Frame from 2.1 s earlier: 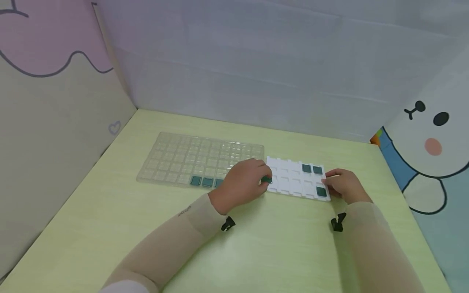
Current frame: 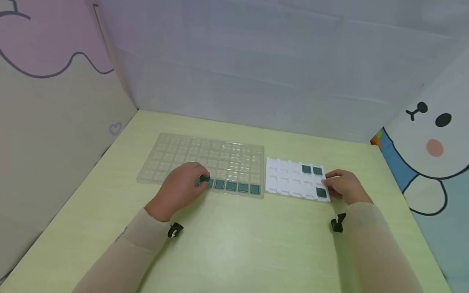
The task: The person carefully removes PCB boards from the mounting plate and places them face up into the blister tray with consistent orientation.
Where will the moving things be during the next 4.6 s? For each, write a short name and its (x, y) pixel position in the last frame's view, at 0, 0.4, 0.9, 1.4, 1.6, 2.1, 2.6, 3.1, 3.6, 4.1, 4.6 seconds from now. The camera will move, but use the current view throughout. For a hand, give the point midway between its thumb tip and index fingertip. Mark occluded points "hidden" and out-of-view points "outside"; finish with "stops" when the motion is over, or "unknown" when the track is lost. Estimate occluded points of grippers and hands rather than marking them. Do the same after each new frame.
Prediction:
small square green PCB: (204, 179) (195, 179) (186, 180) (179, 182) (179, 181) (181, 179) (183, 174) stops
left hand: (205, 182) (195, 182) (186, 182) (179, 185) (179, 186) (180, 182) (183, 178) stops

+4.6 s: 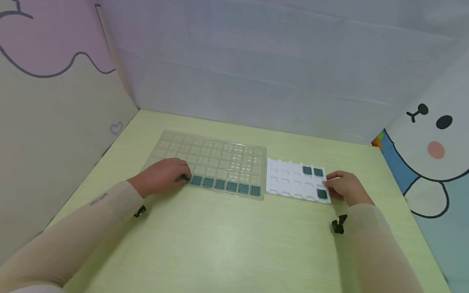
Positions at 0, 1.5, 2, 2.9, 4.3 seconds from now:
left hand: (185, 181) (194, 179) (209, 177) (235, 178) (272, 182)

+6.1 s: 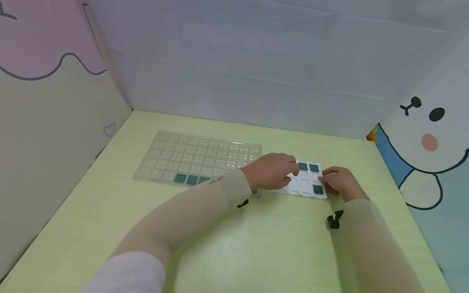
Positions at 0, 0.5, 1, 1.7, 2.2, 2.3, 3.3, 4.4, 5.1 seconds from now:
left hand: (291, 178) (297, 175) (307, 171) (312, 171) (310, 170) (310, 169) (305, 165) stops

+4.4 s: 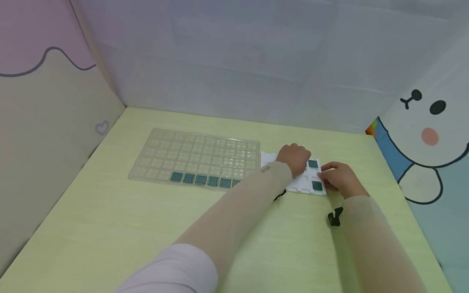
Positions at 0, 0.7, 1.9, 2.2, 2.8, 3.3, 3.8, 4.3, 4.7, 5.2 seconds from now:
small square green PCB: hidden hidden hidden (299, 179) (278, 181) (255, 182) (233, 177) (209, 178) (197, 184) (183, 185)
left hand: (303, 161) (305, 161) (303, 172) (295, 178) (274, 180) (252, 182) (231, 178) (208, 180) (196, 186) (183, 187)

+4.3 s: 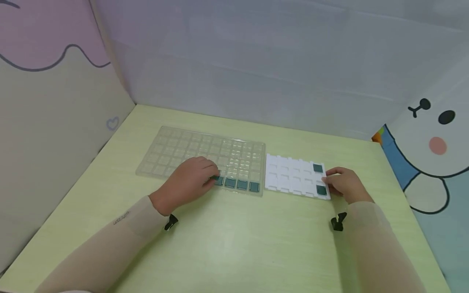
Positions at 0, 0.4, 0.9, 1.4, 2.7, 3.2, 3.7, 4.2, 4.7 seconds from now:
small square green PCB: (215, 177) (203, 183) (189, 183) (180, 181) (164, 170) (166, 170) stops
left hand: (214, 179) (201, 185) (188, 185) (180, 184) (163, 174) (165, 173) (167, 174) stops

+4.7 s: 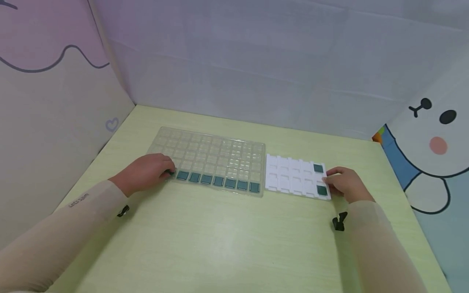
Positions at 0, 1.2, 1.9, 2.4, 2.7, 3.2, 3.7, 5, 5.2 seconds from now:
left hand: (168, 176) (168, 176) (186, 184) (209, 200) (226, 203) (246, 200) (262, 201) (300, 205) (306, 204)

